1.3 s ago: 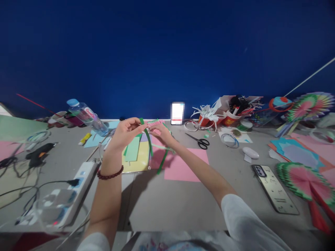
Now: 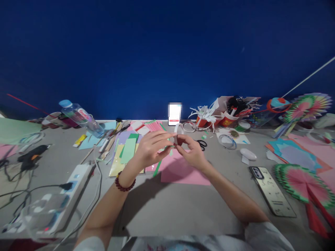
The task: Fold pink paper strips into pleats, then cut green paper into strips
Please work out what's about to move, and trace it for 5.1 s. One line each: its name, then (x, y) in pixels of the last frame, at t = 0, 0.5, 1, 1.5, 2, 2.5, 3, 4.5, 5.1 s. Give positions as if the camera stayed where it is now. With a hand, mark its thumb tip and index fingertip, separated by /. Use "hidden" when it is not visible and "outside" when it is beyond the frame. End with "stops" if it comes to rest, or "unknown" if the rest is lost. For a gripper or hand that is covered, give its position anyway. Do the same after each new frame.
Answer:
green paper strip: (171, 150) (170, 149) (170, 150) (172, 145) (172, 146) (166, 137) (165, 135) (173, 146) (174, 147)
white tape roll: (178, 133) (180, 133) (180, 133) (181, 133) (179, 136) (182, 143) (181, 154) stops
left hand: (170, 146)/(173, 146) (172, 147)/(173, 146) (173, 146)/(174, 146) (175, 145)/(177, 144) (174, 144)/(174, 147) (164, 133)/(161, 135) (165, 132)/(166, 134) (174, 145)/(175, 153) (175, 145)/(177, 153)
right hand: (177, 145)/(174, 139) (177, 146)/(172, 141) (177, 145)/(173, 138) (178, 141)/(175, 134) (179, 139)/(179, 137) (183, 134)/(184, 137) (176, 154)/(178, 156) (177, 146)/(180, 150) (177, 146)/(181, 150)

